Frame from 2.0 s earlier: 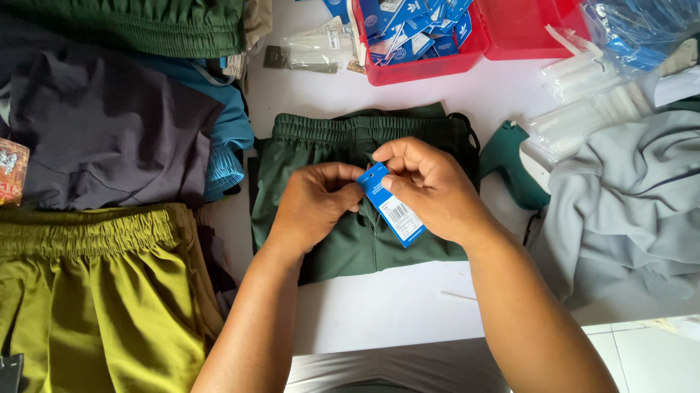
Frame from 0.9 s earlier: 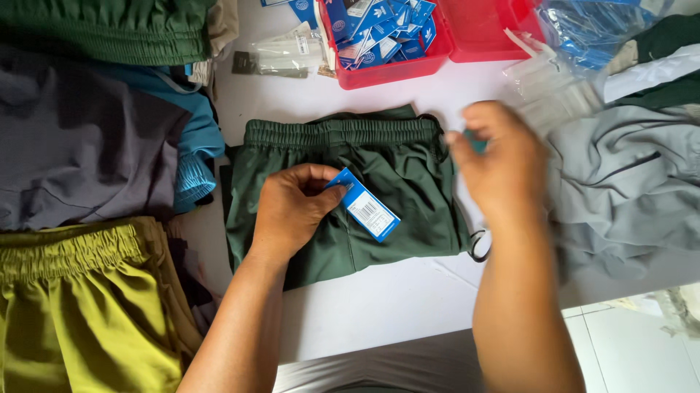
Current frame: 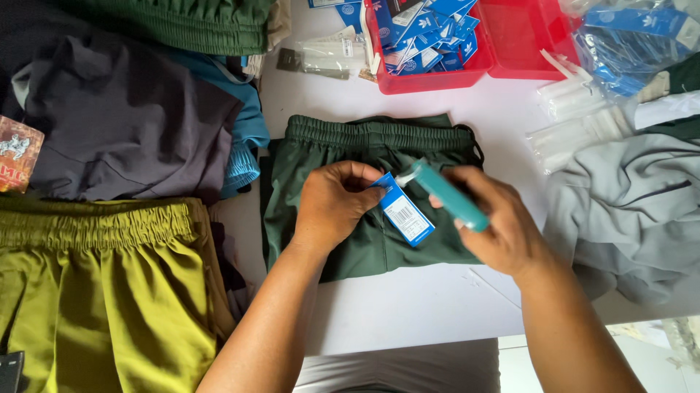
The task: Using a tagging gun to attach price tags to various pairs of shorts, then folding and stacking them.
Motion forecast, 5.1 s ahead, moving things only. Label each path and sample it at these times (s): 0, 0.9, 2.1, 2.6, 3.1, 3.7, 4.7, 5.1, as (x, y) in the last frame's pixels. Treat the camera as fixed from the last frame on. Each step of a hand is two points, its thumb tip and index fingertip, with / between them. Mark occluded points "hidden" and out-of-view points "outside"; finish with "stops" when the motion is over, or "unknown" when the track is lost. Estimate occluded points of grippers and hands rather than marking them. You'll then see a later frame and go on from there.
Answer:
teal tagging gun: (446, 194) (429, 210) (417, 212) (426, 211) (434, 213) (437, 210) stops
left hand: (385, 198)/(385, 184) (387, 197)/(389, 180) (385, 205)/(394, 182) (389, 208)/(385, 170) (374, 193)/(372, 168) (387, 194)/(365, 154) (397, 204)/(386, 127) (395, 201)/(380, 129)
right hand: (459, 227)/(443, 185) (429, 208)/(418, 196) (423, 204)/(414, 194) (423, 204)/(423, 193) (414, 211)/(417, 197) (412, 211)/(416, 196) (423, 213)/(420, 201) (415, 207)/(420, 200)

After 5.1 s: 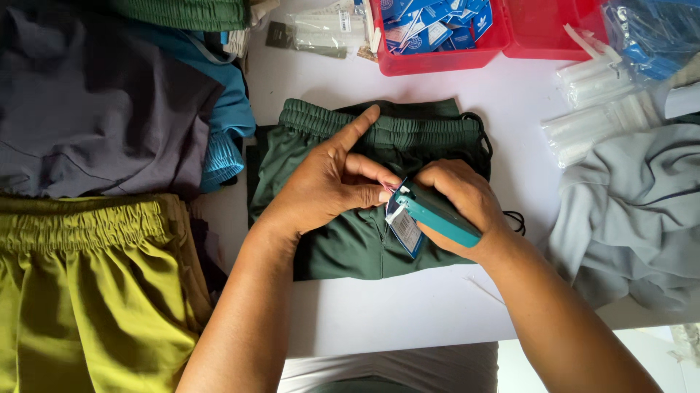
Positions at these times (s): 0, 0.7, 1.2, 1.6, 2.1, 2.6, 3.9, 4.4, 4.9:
blue price tag: (402, 222) (400, 207) (403, 212) (402, 208) (401, 205) (403, 208) (402, 212) (401, 214) (402, 204)
left hand: (392, 202)/(378, 117) (387, 180)/(372, 112) (393, 190)/(377, 110) (395, 191)/(377, 106) (388, 178)/(368, 101) (394, 186)/(375, 106) (399, 196)/(387, 114) (399, 197)/(388, 115) (394, 199)/(385, 108)
right hand: (416, 205)/(420, 198) (421, 198)/(421, 193) (414, 200)/(418, 193) (414, 202)/(419, 195) (411, 191)/(420, 187) (410, 196)/(418, 194) (406, 196)/(423, 199) (410, 200)/(424, 200) (418, 190)/(426, 186)

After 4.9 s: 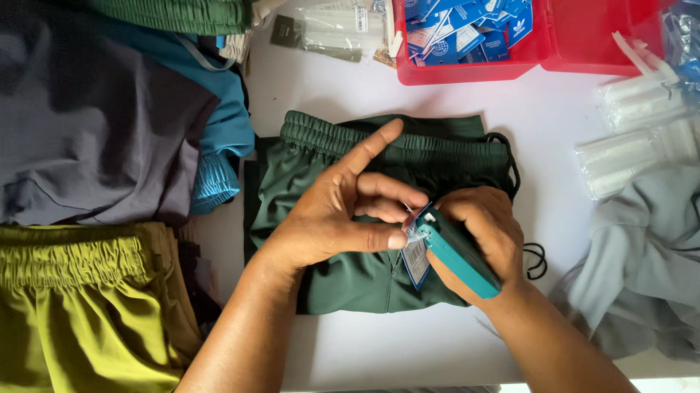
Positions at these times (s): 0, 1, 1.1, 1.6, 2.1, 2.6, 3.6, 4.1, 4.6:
dark green shorts: (377, 255) (377, 255) (377, 255) (379, 230) (400, 231) (378, 235) stops
blue price tag: (415, 253) (417, 252) (417, 252) (417, 252) (417, 252) (417, 252) (417, 248) (414, 259) (392, 270)
teal tagging gun: (459, 255) (560, 175) (553, 170) (557, 153) (562, 175) stops
left hand: (406, 250)/(401, 134) (402, 219)/(391, 146) (389, 203)/(383, 141) (321, 155)/(286, 119) (268, 145)/(250, 117) (368, 210)/(379, 164) (364, 215)/(386, 171) (380, 212)/(383, 187) (380, 206)/(370, 151)
right hand: (433, 228)/(442, 227) (565, 191)/(581, 171) (554, 182)/(578, 169) (510, 177)/(533, 177) (506, 134)/(532, 121) (403, 179)/(427, 129) (409, 199)/(404, 187) (406, 229)/(399, 201) (387, 225)/(392, 166)

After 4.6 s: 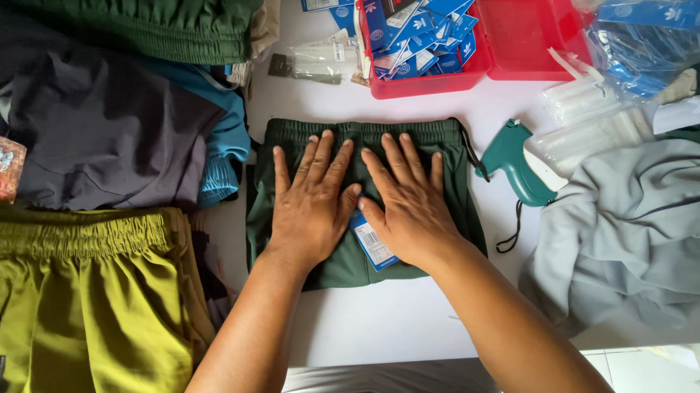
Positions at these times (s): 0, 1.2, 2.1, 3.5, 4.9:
dark green shorts: (359, 203) (360, 220) outside outside outside
blue price tag: (373, 240) (373, 240) (320, 330) outside outside
left hand: (359, 190)/(349, 147) (305, 201)/(285, 191) (189, 294)/(167, 254) outside (270, 328)/(273, 265)
right hand: (367, 207)/(368, 158) (425, 194)/(445, 194) (401, 283)/(412, 240) outside (388, 253)/(400, 225)

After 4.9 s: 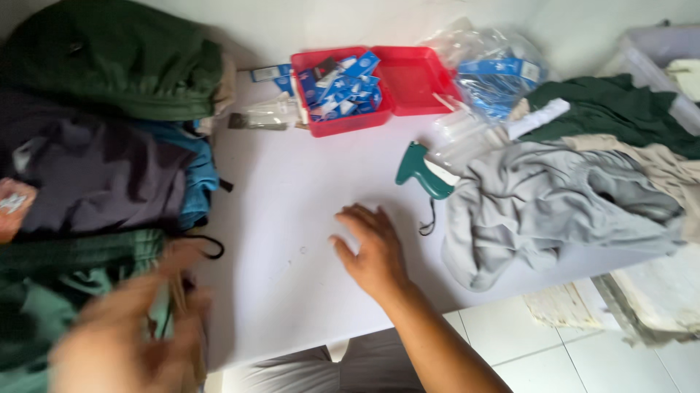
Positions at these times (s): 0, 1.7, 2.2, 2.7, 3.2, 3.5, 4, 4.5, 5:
light gray shorts: (552, 207) (315, 224) (272, 234) (316, 207) (305, 198) (299, 193) (300, 193) (305, 175) (313, 182)
left hand: (243, 300)/(242, 252) (353, 186)/(366, 179) (237, 181)/(232, 157) (275, 217)/(261, 194) (241, 207)/(240, 199) (306, 238)/(303, 226) (317, 185)/(322, 177) (319, 176)/(316, 155) (333, 191)/(329, 168)
right hand: (335, 248)/(339, 223) (352, 255)/(374, 199) (375, 201)/(356, 165) (367, 170)/(375, 144) (403, 155)/(423, 128) (350, 236)/(351, 210) (363, 178)/(350, 157) (333, 178)/(329, 177) (371, 164)/(391, 170)

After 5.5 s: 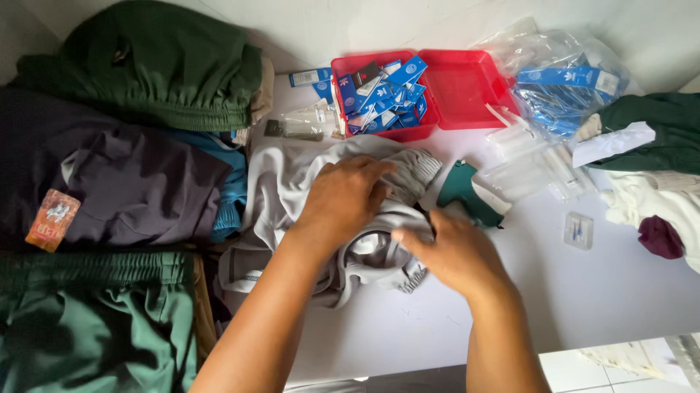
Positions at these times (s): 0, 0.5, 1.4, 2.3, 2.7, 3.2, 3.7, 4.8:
light gray shorts: (339, 229) (355, 249) (359, 259) (355, 229) (369, 267) (349, 261) (342, 266) (355, 263)
left hand: (387, 195)/(395, 173) (406, 223)/(420, 217) (333, 268)/(318, 297) (238, 214)/(279, 191) (290, 220)/(284, 212) (282, 232)/(273, 224) (249, 221)/(258, 218) (234, 237)/(194, 200)
right hand: (398, 237)/(424, 235) (399, 287)/(394, 246) (485, 236)/(480, 232) (500, 211)/(478, 188) (490, 206)/(488, 209) (465, 227)/(473, 241) (469, 213)/(458, 228) (460, 222)/(465, 215)

